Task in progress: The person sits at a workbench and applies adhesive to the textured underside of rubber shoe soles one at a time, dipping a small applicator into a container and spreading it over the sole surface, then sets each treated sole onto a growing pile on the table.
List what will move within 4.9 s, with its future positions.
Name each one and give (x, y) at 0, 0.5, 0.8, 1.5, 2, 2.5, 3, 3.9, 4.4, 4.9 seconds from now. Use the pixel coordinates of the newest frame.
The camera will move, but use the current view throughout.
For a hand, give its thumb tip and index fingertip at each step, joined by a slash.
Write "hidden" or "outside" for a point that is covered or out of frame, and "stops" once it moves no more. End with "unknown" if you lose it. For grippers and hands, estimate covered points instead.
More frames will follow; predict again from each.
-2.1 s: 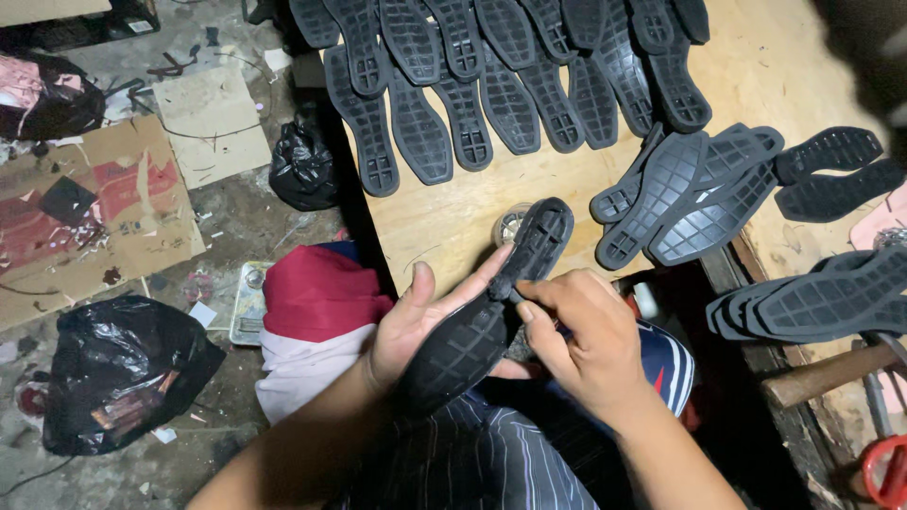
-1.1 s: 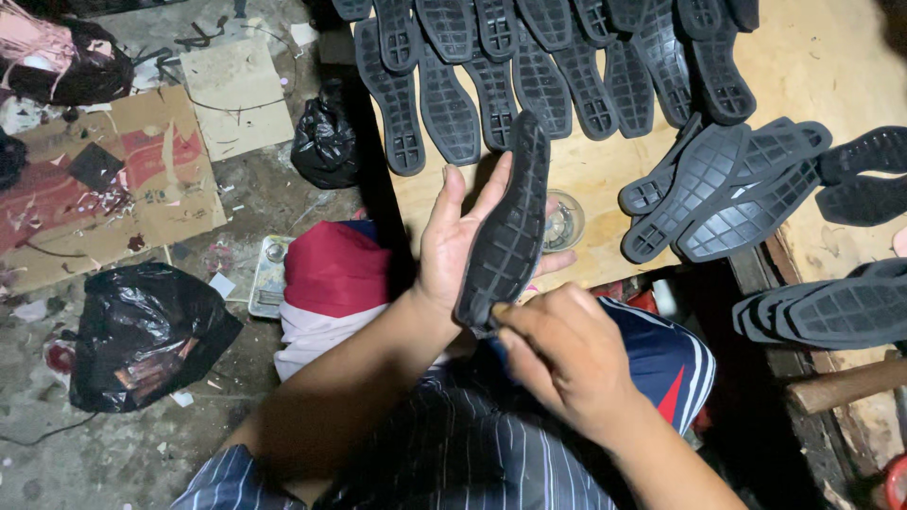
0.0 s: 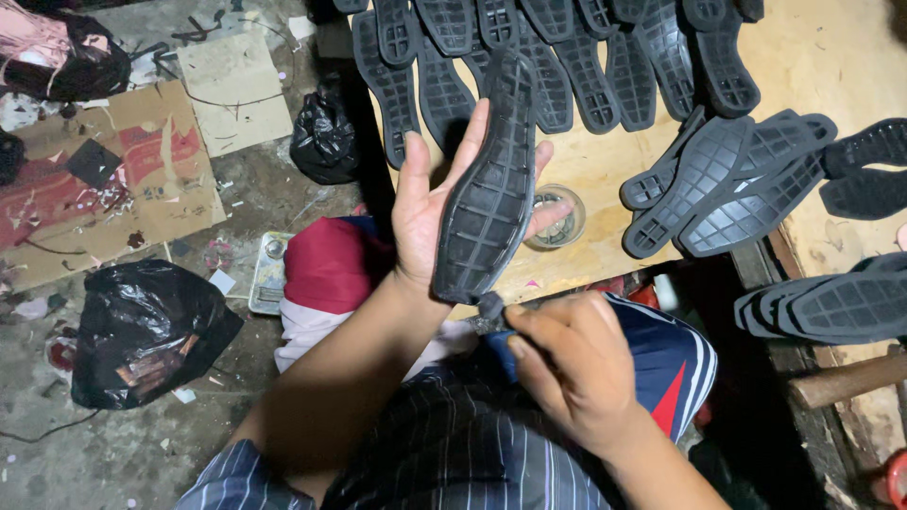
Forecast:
black rubber shoe sole: (493, 184) (488, 253) (483, 261) (484, 297) (471, 316) (460, 328) (459, 336) (459, 333) (466, 320) (486, 300)
small glue applicator brush: (500, 317) (512, 339) (518, 330) (542, 316) (593, 259) (593, 263) (568, 279) (581, 265) (564, 265) (518, 287)
left hand: (405, 140)/(495, 102) (389, 166)/(512, 141) (399, 183)/(512, 163) (440, 221)/(526, 209) (470, 273)/(515, 230) (470, 287)/(515, 247) (471, 297)/(518, 255) (469, 302)/(519, 256) (446, 253)/(521, 256) (465, 221)/(550, 235)
right hand: (515, 344)/(518, 314) (532, 360)/(531, 330) (538, 343)/(536, 320) (560, 319)/(561, 298) (600, 287)/(602, 271) (608, 278)/(613, 262) (586, 290)/(592, 271) (594, 278)/(598, 264) (559, 277)/(561, 260) (530, 302)/(531, 283)

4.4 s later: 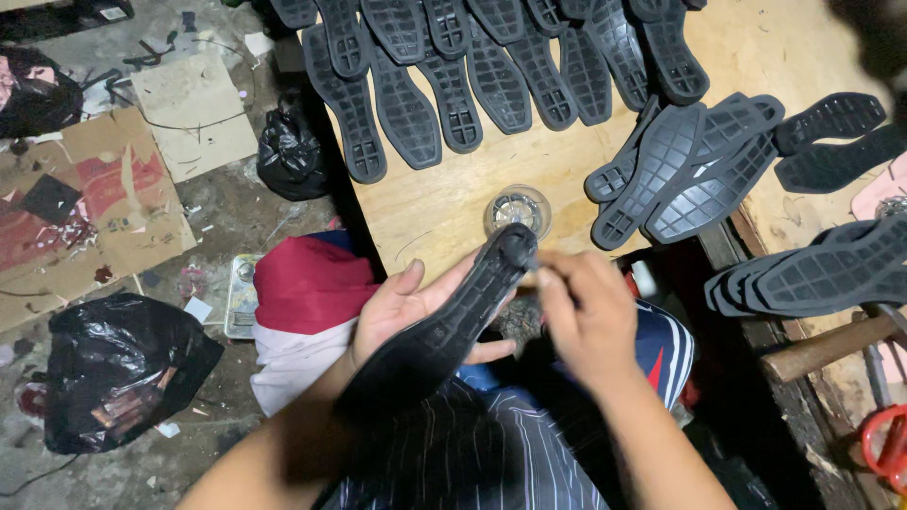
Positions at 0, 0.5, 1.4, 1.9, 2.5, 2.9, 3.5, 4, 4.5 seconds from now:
black rubber shoe sole: (442, 327) (461, 305) (494, 265) (500, 231) (506, 241) (482, 212) (475, 205) (467, 211) (469, 229)
small glue applicator brush: (533, 264) (489, 290) (532, 268) (464, 343) (503, 264) (472, 333) (468, 329) (479, 329) (503, 302)
left hand: (416, 262)/(492, 258) (432, 228)/(518, 235) (427, 189)/(532, 193) (426, 167)/(522, 150) (442, 179)/(529, 170) (413, 157)/(490, 128) (400, 156)/(470, 122) (386, 164)/(472, 125) (392, 176)/(479, 144)
right hand: (529, 276)/(530, 259) (503, 304)/(502, 285) (531, 272)/(531, 254) (486, 338)/(484, 312) (500, 293)/(504, 269) (481, 347)/(482, 322) (480, 349)/(480, 323) (497, 331)/(501, 310) (511, 314)/(514, 294)

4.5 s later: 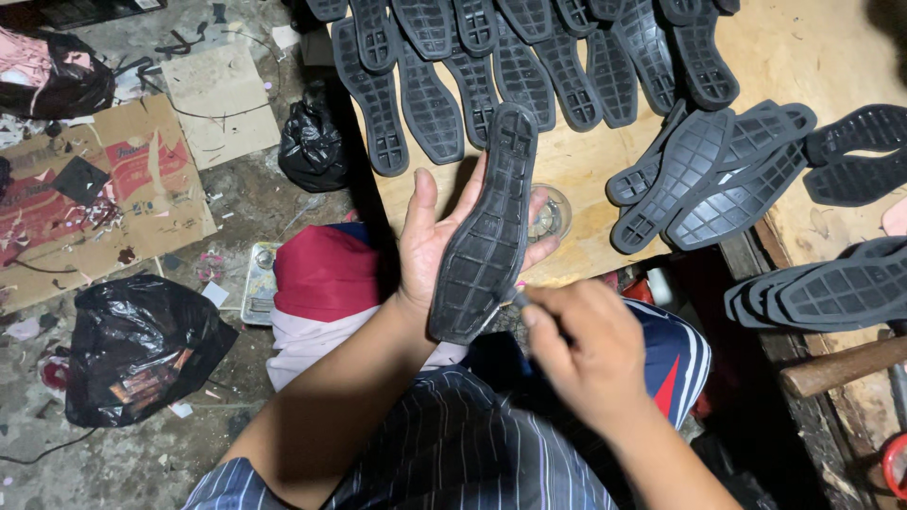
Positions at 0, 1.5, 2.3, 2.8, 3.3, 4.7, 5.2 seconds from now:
black rubber shoe sole: (489, 227) (471, 310) (465, 326) (467, 326) (500, 280) (468, 249) (573, 246)
small glue applicator brush: (520, 300) (586, 257) (592, 260) (580, 265) (483, 326) (604, 283) (640, 316)
left hand: (415, 171)/(503, 142) (446, 262)/(510, 244) (452, 291)/(511, 264) (452, 290)/(511, 261) (461, 220)/(539, 220) (422, 212)/(493, 199) (535, 260)/(570, 198)
right hand: (527, 313)/(532, 293) (598, 271)/(600, 259) (593, 278)/(597, 263) (583, 291)/(583, 276) (496, 339)/(499, 317) (634, 294)/(620, 284) (660, 331)/(646, 324)

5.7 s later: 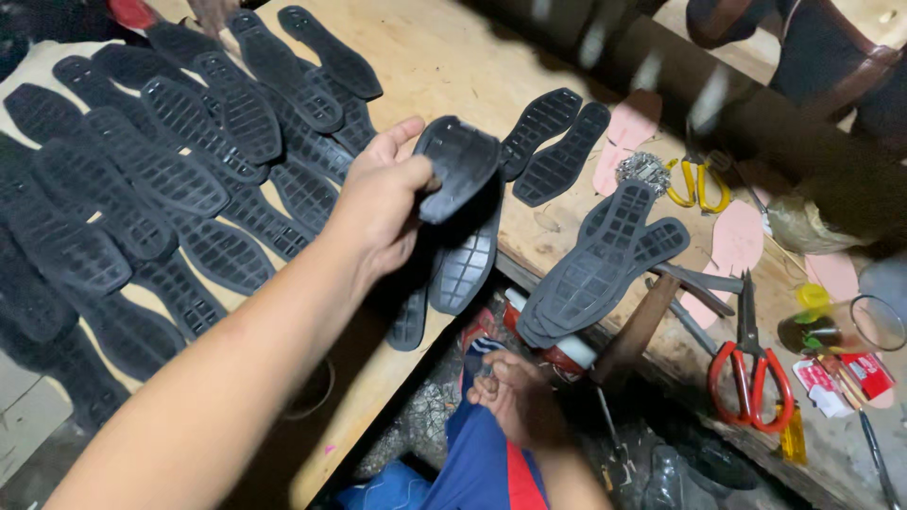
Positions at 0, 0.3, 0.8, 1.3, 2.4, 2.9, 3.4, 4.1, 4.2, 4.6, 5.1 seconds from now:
black rubber shoe sole: (456, 167) (488, 115) (496, 109) stops
small glue applicator brush: (482, 370) (477, 383) (471, 390) (465, 390) (477, 344) (344, 348) (350, 333) (297, 411) (299, 416) (329, 402) (336, 401)
black rubber shoe sole: (595, 265) (595, 265) (595, 265) (595, 265) outside outside outside outside outside outside outside
left hand: (435, 173)/(427, 118) (469, 119)/(475, 113) (467, 118)/(470, 123) (562, 333)/(561, 258) (151, 425)/(238, 415) outside/(230, 486) outside/(231, 453) outside/(282, 431) outside/(282, 428) outside/(252, 430) outside/(266, 431)
right hand: (502, 367)/(486, 361) (491, 376)/(479, 371) (488, 381)/(474, 378) (483, 371)/(470, 361) (485, 340)/(477, 340) (347, 356)/(347, 338) (353, 334)/(363, 322) (311, 422)/(308, 403) (316, 421)/(314, 401) (346, 409)/(340, 393) (354, 407)/(349, 391)

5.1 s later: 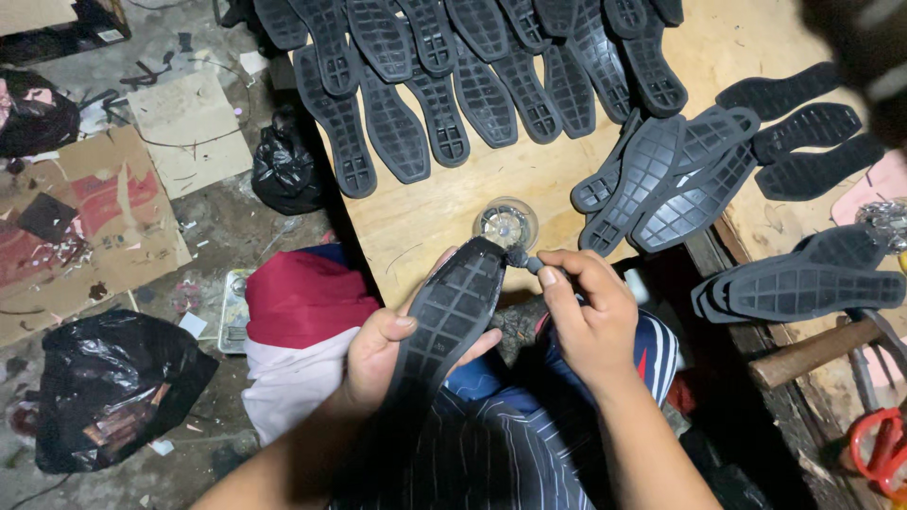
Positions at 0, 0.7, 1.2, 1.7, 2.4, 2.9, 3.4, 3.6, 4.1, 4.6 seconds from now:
small glue applicator brush: (530, 262) (533, 229) (531, 222) (517, 254) (490, 318) (476, 356) (472, 334) (476, 330) (500, 291) (476, 311)
black rubber shoe sole: (437, 344) (410, 341) (400, 308) (443, 289) (480, 247) (489, 242) (497, 256) (495, 255) (491, 273) (489, 302)
left hand: (409, 322)/(457, 255) (388, 326)/(447, 306) (376, 304)/(430, 266) (410, 307)/(457, 245) (445, 245)/(491, 195) (470, 234)/(504, 172) (488, 241)/(512, 179) (483, 241)/(506, 181) (418, 207)/(521, 206) (426, 241)/(522, 241)
right hand: (545, 274)/(543, 260) (530, 240)/(535, 226) (536, 223)/(538, 217) (528, 273)/(528, 258) (503, 336)/(504, 318) (494, 364)/(494, 344) (482, 360)/(478, 338) (490, 348)/(488, 328) (521, 309)/(519, 281) (485, 325)/(486, 301)

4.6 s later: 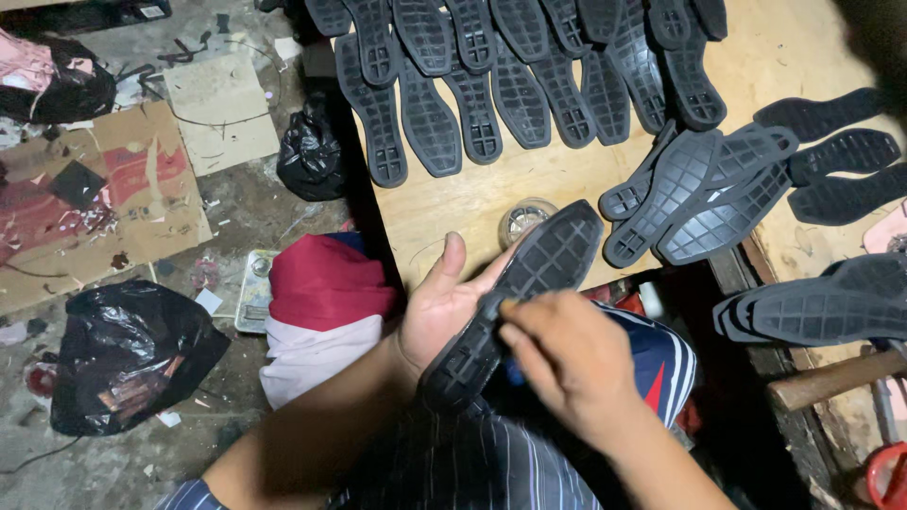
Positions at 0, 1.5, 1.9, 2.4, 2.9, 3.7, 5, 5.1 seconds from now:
small glue applicator brush: (500, 309) (465, 348) (488, 352) (481, 350) (560, 267) (568, 273) (496, 311) (491, 318)
black rubber shoe sole: (510, 302) (500, 248) (485, 234) (475, 280) (478, 303) (462, 340) (473, 324) (474, 320)
left hand: (453, 235)/(547, 244) (442, 178)/(516, 161) (411, 173)/(495, 153) (390, 206)/(507, 208) (444, 246)/(514, 249) (449, 279)/(508, 256) (464, 268)/(513, 245) (467, 257)/(508, 240)
right hand: (507, 323)/(511, 299) (490, 385)/(480, 353) (501, 371)/(501, 348) (507, 377)/(507, 352) (556, 301)/(563, 285) (584, 284)/(592, 268) (518, 315)/(522, 290) (510, 318)/(514, 296)

